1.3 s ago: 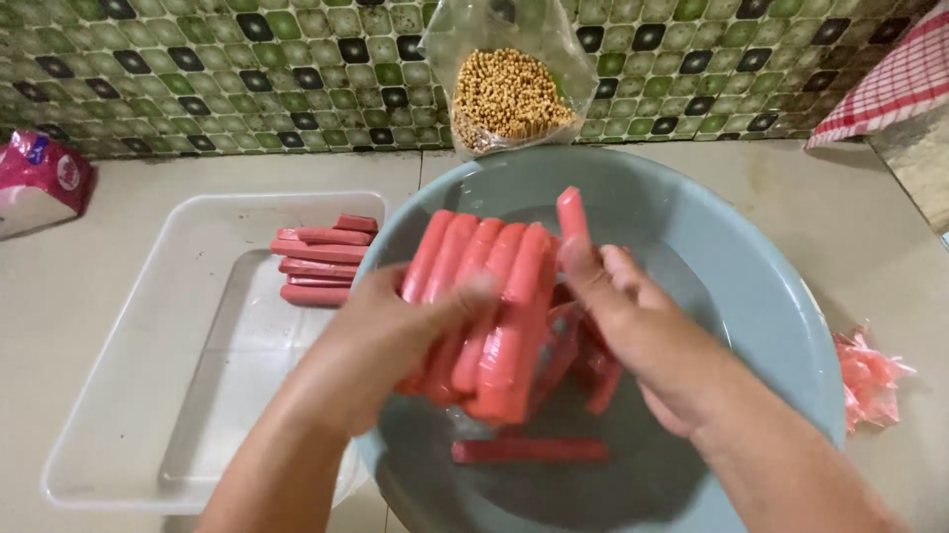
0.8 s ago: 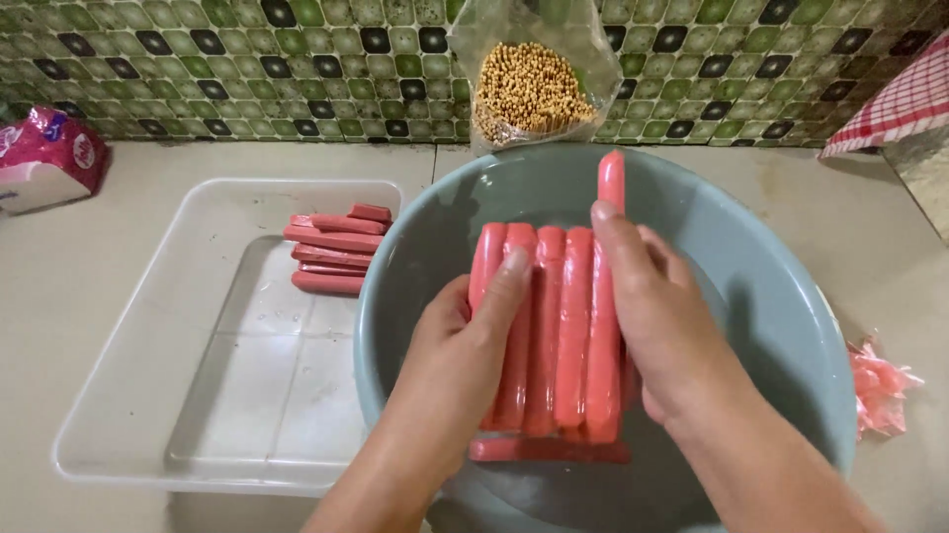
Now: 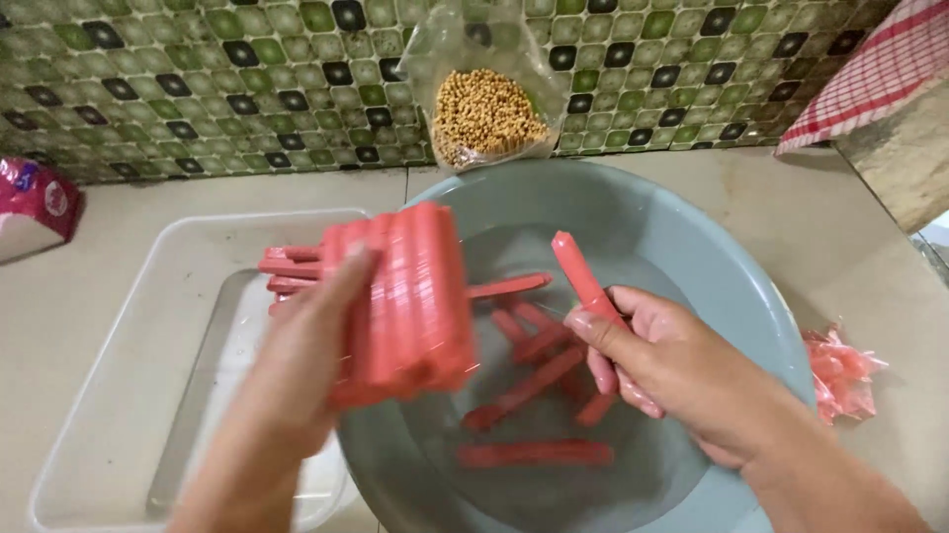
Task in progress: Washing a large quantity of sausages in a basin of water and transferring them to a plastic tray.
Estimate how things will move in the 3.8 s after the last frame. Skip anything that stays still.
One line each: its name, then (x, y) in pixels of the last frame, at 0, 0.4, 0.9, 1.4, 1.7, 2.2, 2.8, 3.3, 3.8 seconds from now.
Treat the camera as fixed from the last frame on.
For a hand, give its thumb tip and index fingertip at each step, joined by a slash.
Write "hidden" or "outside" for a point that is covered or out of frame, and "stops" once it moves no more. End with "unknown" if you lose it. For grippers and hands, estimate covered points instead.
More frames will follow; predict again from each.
bundle of pink sausages: (397, 306) (252, 379) (68, 423) (14, 450) (27, 431) outside (29, 430) (15, 416) outside
single pink sausage: (596, 303) (615, 310) (615, 319) (612, 318) (610, 319) (622, 324) (651, 331) stops
left hand: (372, 253)/(398, 273) (214, 315)/(263, 337) (99, 465)/(51, 489) (9, 454)/(20, 397) (103, 420)/(100, 426) outside/(50, 375) outside/(20, 419) (90, 402)/outside outside
right hand: (571, 317)/(573, 339) (592, 314)/(577, 336) (601, 320)/(577, 328) (600, 319)/(580, 332) (594, 320)/(583, 338) (607, 337)/(613, 358) (642, 333)/(623, 345) stops

